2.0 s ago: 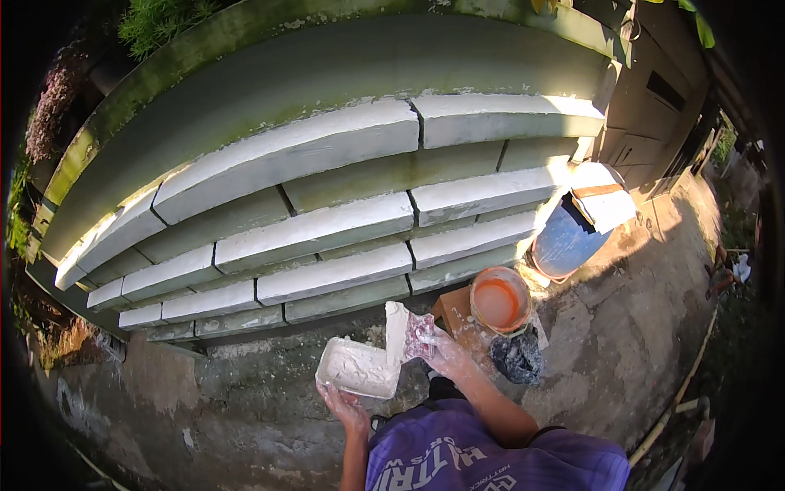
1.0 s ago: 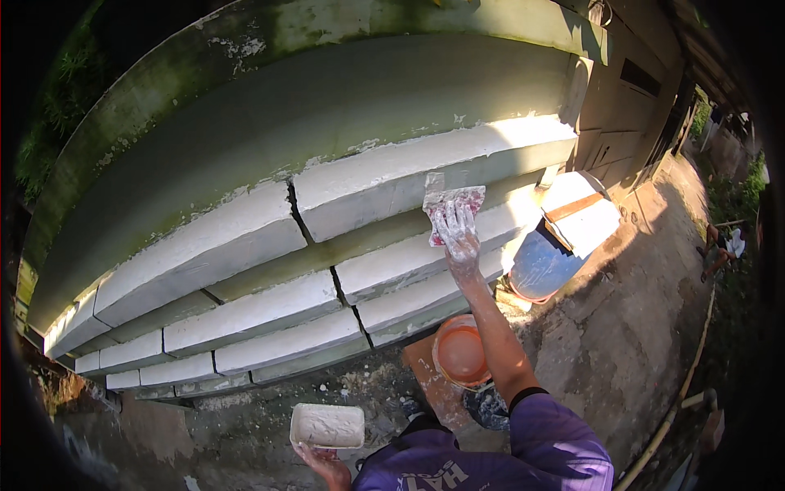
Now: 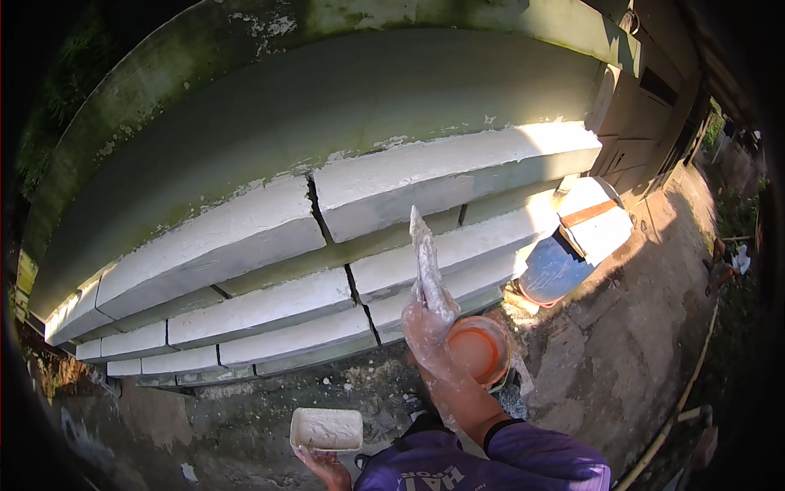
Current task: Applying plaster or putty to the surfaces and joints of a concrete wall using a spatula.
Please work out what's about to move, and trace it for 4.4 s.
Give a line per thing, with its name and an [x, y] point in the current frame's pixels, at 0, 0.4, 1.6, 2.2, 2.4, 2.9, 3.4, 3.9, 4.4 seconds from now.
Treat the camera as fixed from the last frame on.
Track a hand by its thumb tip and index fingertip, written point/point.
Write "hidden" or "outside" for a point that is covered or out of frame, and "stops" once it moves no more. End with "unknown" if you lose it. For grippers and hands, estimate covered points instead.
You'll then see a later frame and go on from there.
white rectangular putty tub: [326, 430] [327, 428] [324, 432] [327, 430] [327, 429] [330, 429] [332, 424] [341, 420] [370, 432]
plaster-covered red spatula: [420, 233] [437, 194] [348, 245] [543, 184] [481, 195] [565, 204] [490, 179] [361, 341] [387, 411]
left hand: [300, 450]/[294, 440] [300, 449]/[295, 440] [298, 453]/[296, 441] [300, 447]/[301, 437] [303, 445]/[299, 434] [302, 445]/[302, 434] [307, 439]/[303, 423] [311, 434]/[308, 421] [337, 433]/[336, 416]
right hand: [416, 285]/[424, 246] [409, 230]/[426, 197] [351, 298]/[340, 263] [536, 198]/[545, 175] [466, 231]/[474, 200] [553, 232]/[556, 217] [471, 210]/[485, 181] [380, 353]/[373, 329] [391, 420]/[387, 402]

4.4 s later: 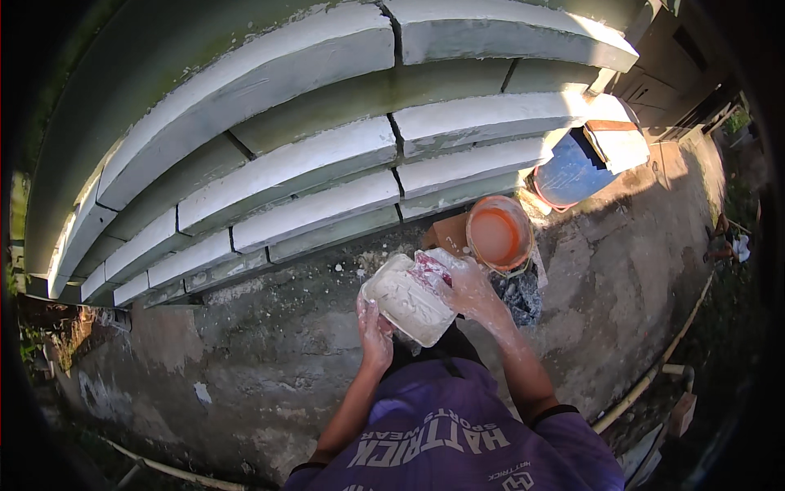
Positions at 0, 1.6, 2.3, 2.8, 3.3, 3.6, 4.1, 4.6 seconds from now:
white rectangular putty tub: [408, 301] [499, 323] [468, 265] [466, 270] [446, 272] hidden hidden hidden
plaster-covered red spatula: [432, 270] [587, 251] [584, 206] [632, 84] [594, 73] [628, 69] [495, 53] [625, 70]
left hand: [374, 303]/[369, 285] [473, 331]/[468, 317] [439, 260]/[439, 249] [437, 275]/[437, 261] [419, 280]/[422, 266] unknown
right hand: [437, 281]/[431, 260] [598, 252]/[595, 241] [590, 221]/[594, 205] [622, 85]/[628, 74] [595, 97]/[594, 81] [621, 80]/[629, 68] [493, 90]/[498, 50] [617, 73]/[625, 64]

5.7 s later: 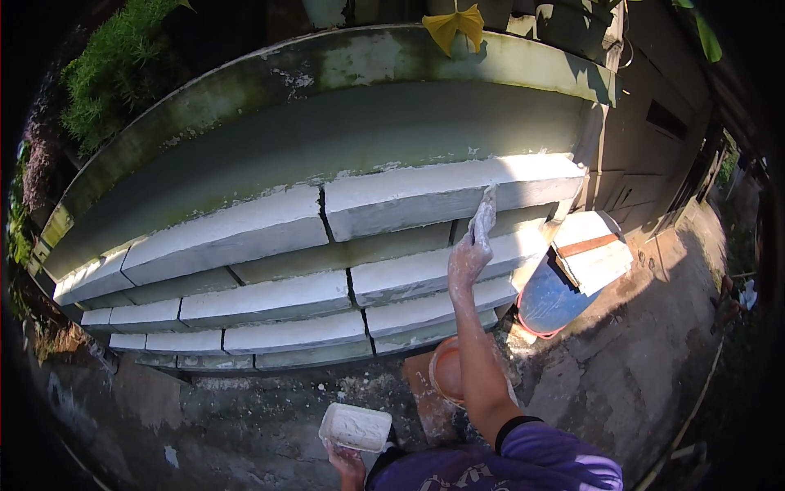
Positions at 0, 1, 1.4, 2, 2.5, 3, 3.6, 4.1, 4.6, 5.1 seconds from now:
white rectangular putty tub: [356, 427] [393, 383] [414, 376] [424, 376] [418, 378] [413, 378] [420, 377] [423, 380] [421, 382] [383, 399]
plaster-covered red spatula: [486, 209] [408, 364] [430, 361] [437, 376] [442, 374] [442, 378] [444, 380] [439, 382] [434, 372] [513, 315]
left hand: [327, 441]/[331, 426] [363, 387]/[358, 374] [389, 382]/[381, 369] [407, 385]/[392, 373] [398, 387]/[383, 376] [390, 389]/[378, 377] [402, 390]/[389, 380] [408, 391]/[392, 379] [401, 393]/[388, 383] [355, 411]/[347, 404]
right hand: [465, 235]/[476, 212] [414, 369]/[407, 355] [436, 365]/[428, 349] [448, 366]/[447, 354] [449, 364]/[447, 354] [447, 372]/[442, 362] [450, 371]/[447, 360] [443, 372]/[439, 364] [436, 369]/[430, 355] [522, 322]/[525, 306]

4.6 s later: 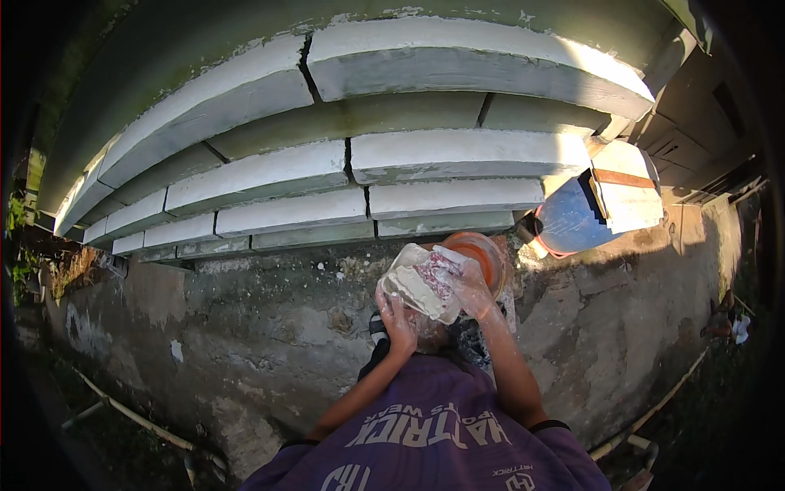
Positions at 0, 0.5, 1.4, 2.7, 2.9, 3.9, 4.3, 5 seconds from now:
white rectangular putty tub: [418, 284] [375, 295] [371, 308] [353, 316] [347, 309] [340, 316] stops
plaster-covered red spatula: [435, 276] [537, 229] [621, 143] [492, 87] [417, 107] [478, 92] [633, 119] [618, 135]
left hand: [394, 294]/[382, 279] [342, 307]/[336, 297] [339, 320]/[333, 307] [320, 332]/[316, 320] [314, 328]/[310, 316] [312, 335]/[308, 322] [316, 333]/[312, 321] [321, 327]/[313, 315]
right hand: [438, 274]/[433, 254] [546, 241]/[553, 223] [599, 150]/[610, 134] [464, 122]/[484, 87] [429, 156]/[436, 121] [481, 141]/[490, 116] [615, 127]/[619, 123] [596, 139]/[601, 132]

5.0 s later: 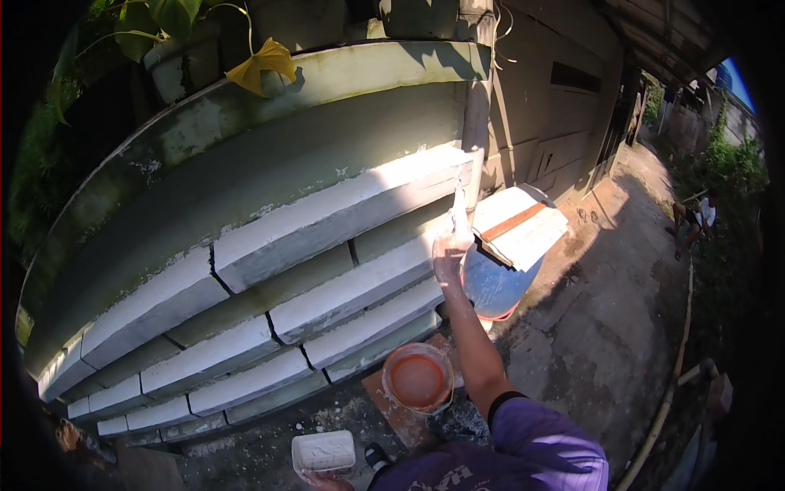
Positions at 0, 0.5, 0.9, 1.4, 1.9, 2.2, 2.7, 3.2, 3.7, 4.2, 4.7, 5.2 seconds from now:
white rectangular putty tub: [324, 452] [324, 451] [323, 457] [318, 455] hidden hidden hidden [324, 445] [367, 409] [393, 401] [387, 402] [356, 426]
plaster-covered red spatula: [459, 206] [355, 240] [460, 200] [471, 192] [443, 193] [388, 227] [446, 193] [279, 331] [371, 385] [395, 389] [403, 377] [411, 305]
right hand: [443, 223]/[445, 213] [372, 262]/[366, 243] [468, 219]/[472, 210] [472, 203]/[474, 201] [430, 207]/[437, 189] [400, 252]/[398, 229] [436, 212]/[438, 200] [306, 343]/[293, 327] [373, 388]/[363, 375] [400, 388]/[390, 379] [403, 374]/[396, 364] [427, 304]/[420, 297]

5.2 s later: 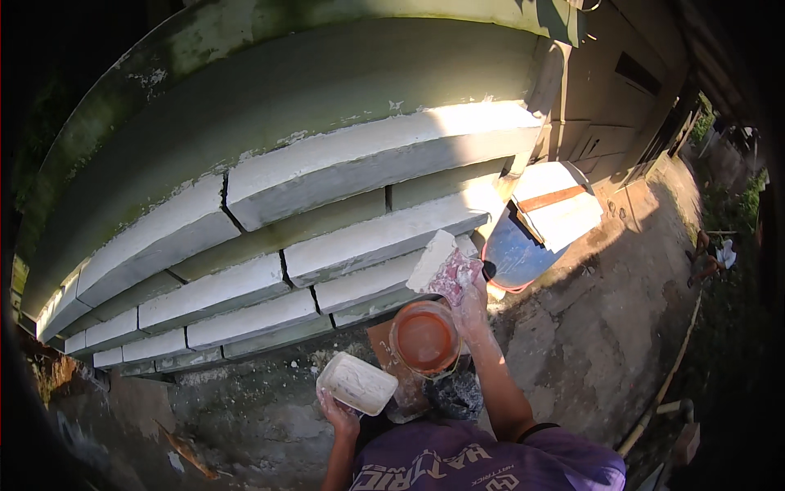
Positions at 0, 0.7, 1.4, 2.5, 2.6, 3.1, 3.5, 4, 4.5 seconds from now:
white rectangular putty tub: [357, 383] [308, 378] [308, 374] [285, 390] [288, 387] [298, 377] [307, 367] [320, 354] [347, 344]
plaster-covered red spatula: [443, 268] [358, 192] [334, 201] [433, 171] [384, 183] [460, 189] [316, 213] [330, 330] [357, 335]
left hand: [324, 390]/[323, 379] [283, 374]/[290, 361] [273, 371]/[287, 361] [271, 378]/[279, 367] unknown
right hand: [460, 271]/[453, 260] [368, 227]/[376, 198] [334, 241]/[341, 213] [426, 181]/[443, 157] [368, 202]/[381, 172] [437, 202]/[449, 180] [314, 248]/[314, 229] [336, 319]/[345, 308] [354, 335]/[361, 324]

